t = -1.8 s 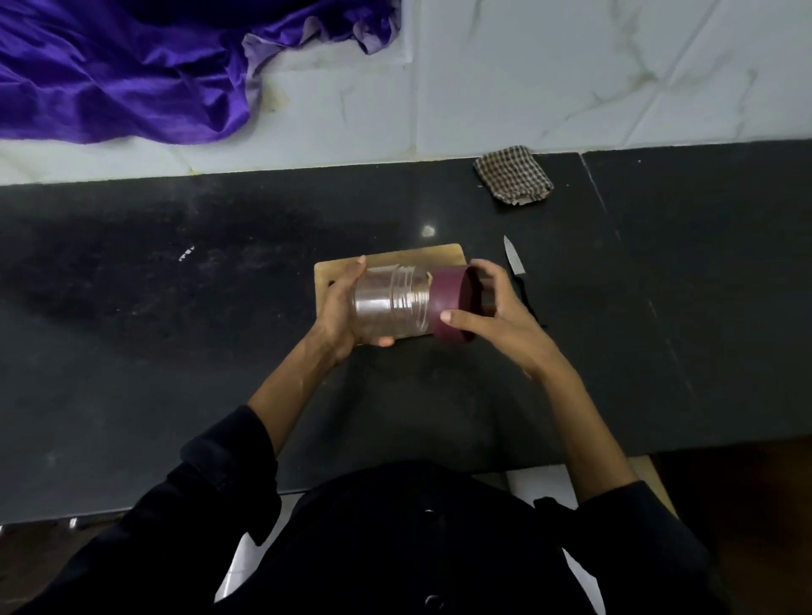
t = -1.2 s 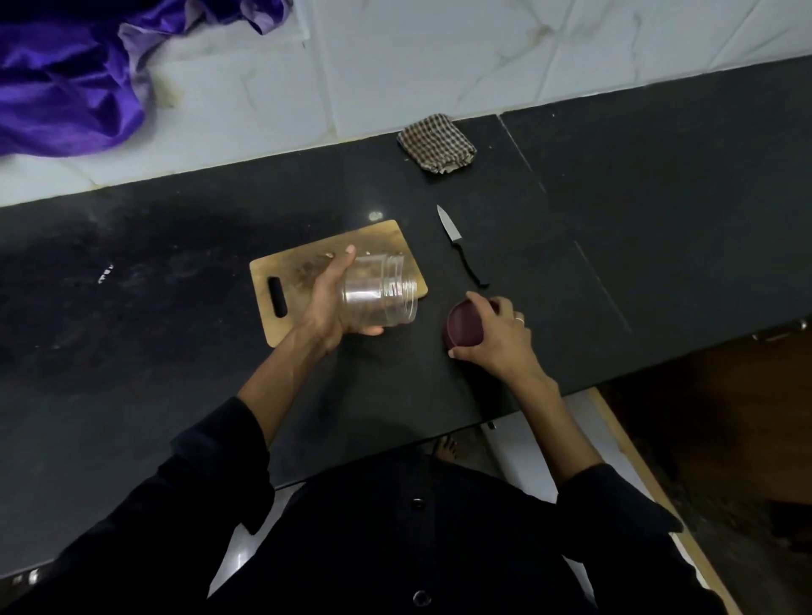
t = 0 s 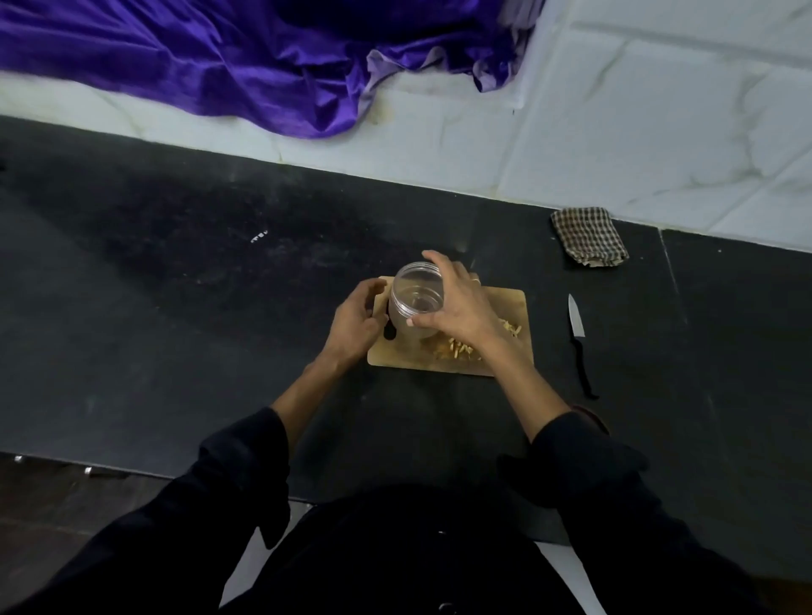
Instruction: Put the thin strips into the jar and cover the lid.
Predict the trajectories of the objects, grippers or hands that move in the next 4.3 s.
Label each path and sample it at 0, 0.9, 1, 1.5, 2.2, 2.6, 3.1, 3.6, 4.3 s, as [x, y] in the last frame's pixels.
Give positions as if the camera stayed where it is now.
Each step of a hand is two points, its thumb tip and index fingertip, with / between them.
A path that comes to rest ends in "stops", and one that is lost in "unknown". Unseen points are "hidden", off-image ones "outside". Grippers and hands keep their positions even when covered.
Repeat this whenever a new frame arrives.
thin yellow strips: [472, 341] [472, 341] [473, 335] [466, 335] [475, 288] [420, 304] stops
left hand: [385, 315]/[386, 286] [436, 345]/[401, 277] [437, 343]/[407, 278] stops
right hand: [408, 321]/[426, 253] [473, 354]/[503, 307] [467, 351]/[497, 306] [484, 329]/[474, 309] [465, 284]/[469, 265] [433, 276]/[426, 263] [457, 330]/[461, 308] [478, 324]/[470, 315] [441, 257]/[433, 259]

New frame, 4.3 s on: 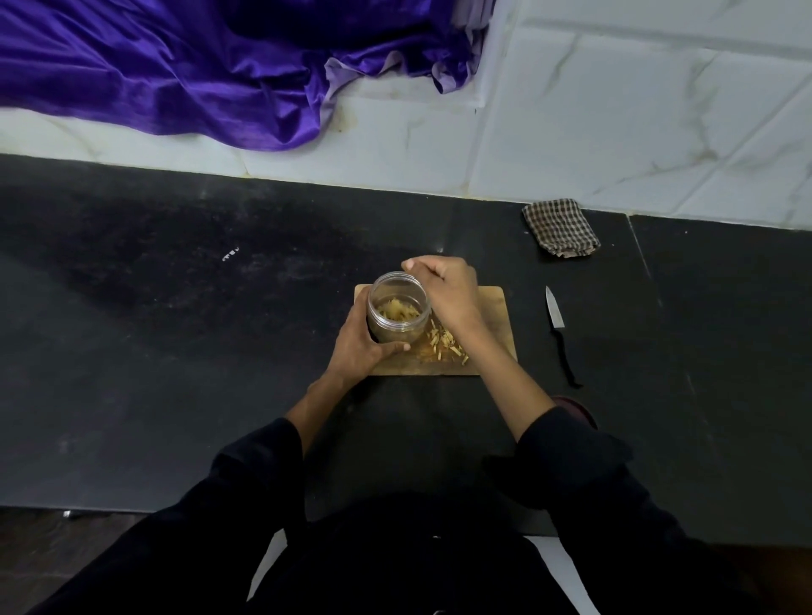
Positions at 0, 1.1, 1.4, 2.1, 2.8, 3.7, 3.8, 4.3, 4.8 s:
right hand: [414, 261]/[407, 264] [468, 328]/[457, 323] [456, 343]/[448, 321] [467, 305]/[466, 294] [421, 274]/[413, 264] [484, 328]/[473, 309] [472, 324]/[462, 309] [454, 356]/[447, 353] [462, 356]/[449, 331]

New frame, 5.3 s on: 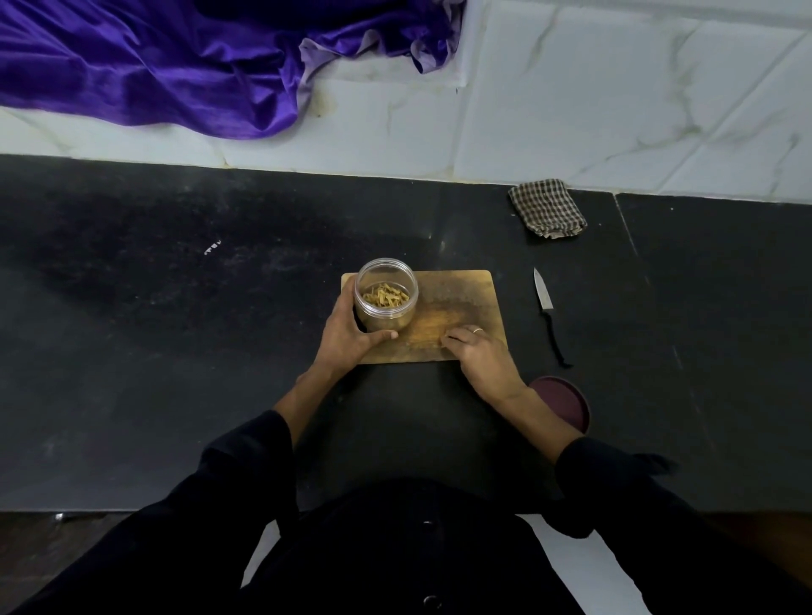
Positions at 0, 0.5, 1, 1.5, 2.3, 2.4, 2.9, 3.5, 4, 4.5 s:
maroon jar lid: [557, 407] [557, 407] [557, 407] [557, 407] [557, 407] [557, 407] [557, 407] [557, 407] [592, 422] [559, 428]
left hand: [401, 337]/[366, 274] [400, 336]/[372, 277] [399, 336]/[372, 277] [400, 336]/[370, 277] [400, 337]/[369, 278] [400, 336]/[369, 278] [401, 337]/[372, 280] [379, 336]/[367, 291] [498, 396]/[512, 367] [464, 396]/[475, 374]
right hand: [465, 361]/[449, 347] [454, 280]/[456, 268] [412, 265]/[397, 259] [458, 321]/[451, 313] [446, 334]/[450, 331] [445, 336]/[448, 336] [420, 279]/[415, 273] [448, 298]/[440, 290] [528, 409]/[547, 374] [513, 413]/[542, 363]

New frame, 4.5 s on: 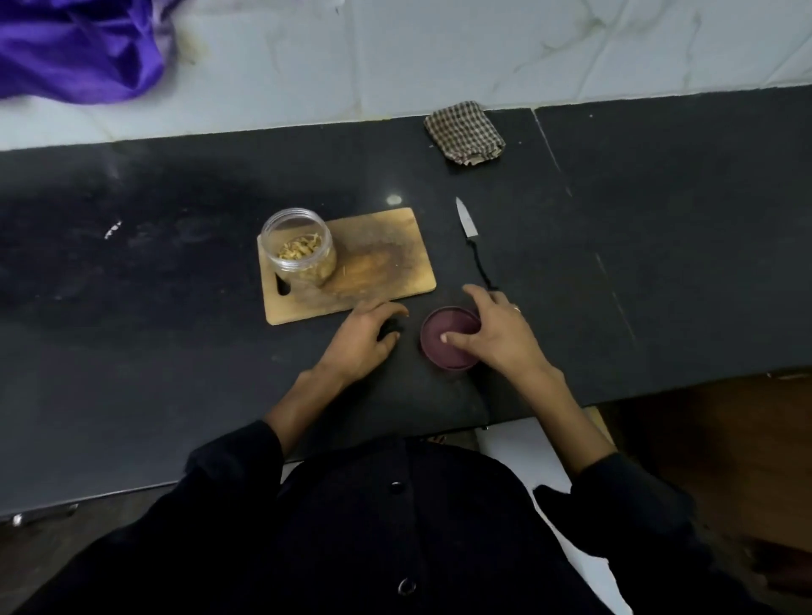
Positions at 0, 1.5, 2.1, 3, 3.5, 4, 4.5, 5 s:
clear jar: [299, 247] [300, 255] [305, 252] [308, 252] [287, 226] [292, 235] [276, 220] [285, 221]
maroon jar lid: [452, 339] [241, 230] [245, 233] [260, 231] [256, 195] [276, 208] [259, 186] [298, 194]
thin yellow strips: [299, 249] hidden hidden hidden [295, 244] [298, 257] [291, 256] [274, 246]
left hand: [395, 334]/[403, 311] [330, 278]/[275, 233] [329, 277]/[274, 233] [330, 278]/[274, 232] [313, 256]/[258, 206] [309, 271]/[267, 208] [280, 240]/[258, 199] [281, 228]/[259, 197]
right hand: [442, 341]/[467, 289] [297, 264]/[254, 212] [317, 257]/[250, 222] [290, 252]/[260, 200] [281, 224]/[253, 167] [298, 217]/[281, 177] [255, 172]/[245, 150] [285, 150]/[281, 163]

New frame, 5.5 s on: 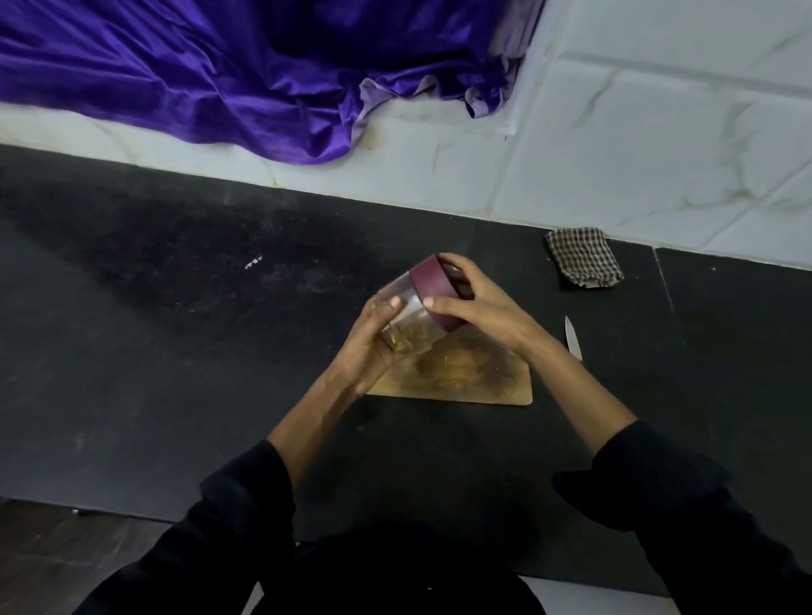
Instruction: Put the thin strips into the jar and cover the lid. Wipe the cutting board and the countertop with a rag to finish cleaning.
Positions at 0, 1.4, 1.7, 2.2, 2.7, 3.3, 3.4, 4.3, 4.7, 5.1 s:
clear jar: [411, 312] [443, 233] stops
maroon jar lid: [441, 292] [447, 209] stops
thin yellow strips: [402, 337] [440, 244] stops
wooden cutting board: [450, 354] [450, 354] [450, 354] [450, 354] [450, 354] [450, 354] [450, 354] [446, 344] [436, 345] [425, 337]
checkered rag: [584, 257] [584, 257] [584, 257] [584, 257] [578, 257] [574, 262] [545, 289] [476, 298] [406, 290] [438, 361]
left hand: [410, 300]/[420, 285] [433, 290]/[427, 255] [487, 306]/[482, 268] [551, 287]/[552, 253] [547, 282]/[551, 252] [515, 316]/[523, 287] [488, 326]/[495, 300] [386, 320]/[372, 317] [366, 320]/[371, 310] [354, 318]/[360, 306]
right hand: [422, 301]/[435, 260] [508, 286]/[494, 255] [546, 307]/[538, 290] [610, 279]/[606, 266] [592, 261]/[609, 253] [568, 278]/[571, 261] [543, 302]/[544, 279] [480, 300]/[473, 281] [430, 294]/[393, 282] [464, 365]/[430, 370]

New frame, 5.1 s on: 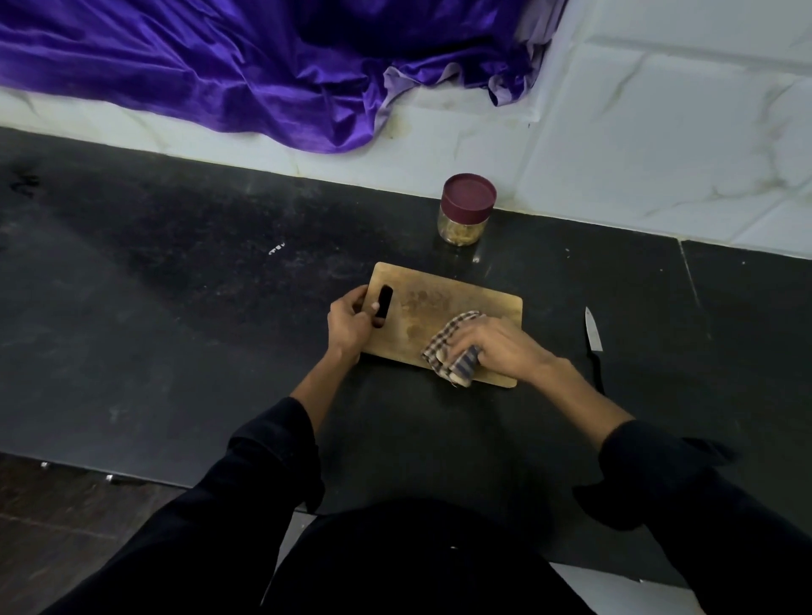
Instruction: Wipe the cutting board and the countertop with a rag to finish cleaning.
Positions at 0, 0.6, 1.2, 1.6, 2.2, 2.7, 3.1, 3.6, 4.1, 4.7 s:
wooden cutting board: [443, 325] [440, 325] [439, 325] [439, 324] [440, 324] [368, 293] [355, 286] stops
checkered rag: [457, 346] [443, 289] [501, 354] [472, 322] [459, 292] [427, 259] [388, 295] [450, 265] [476, 340] [449, 337]
left hand: [374, 303]/[380, 291] [373, 305]/[378, 293] [373, 305]/[379, 292] [373, 304]/[379, 292] [370, 304]/[379, 293] [295, 301]/[298, 290] [288, 300]/[292, 289] [318, 308]/[289, 295] [381, 321]/[376, 286] [380, 325]/[379, 290]
right hand: [482, 351]/[448, 355] [461, 291]/[438, 285] [534, 340]/[500, 340] [494, 327]/[472, 326] [484, 294]/[453, 285] [464, 268]/[428, 247] [411, 304]/[369, 297] [477, 264]/[446, 254] [504, 322]/[471, 310] [477, 341]/[442, 329]

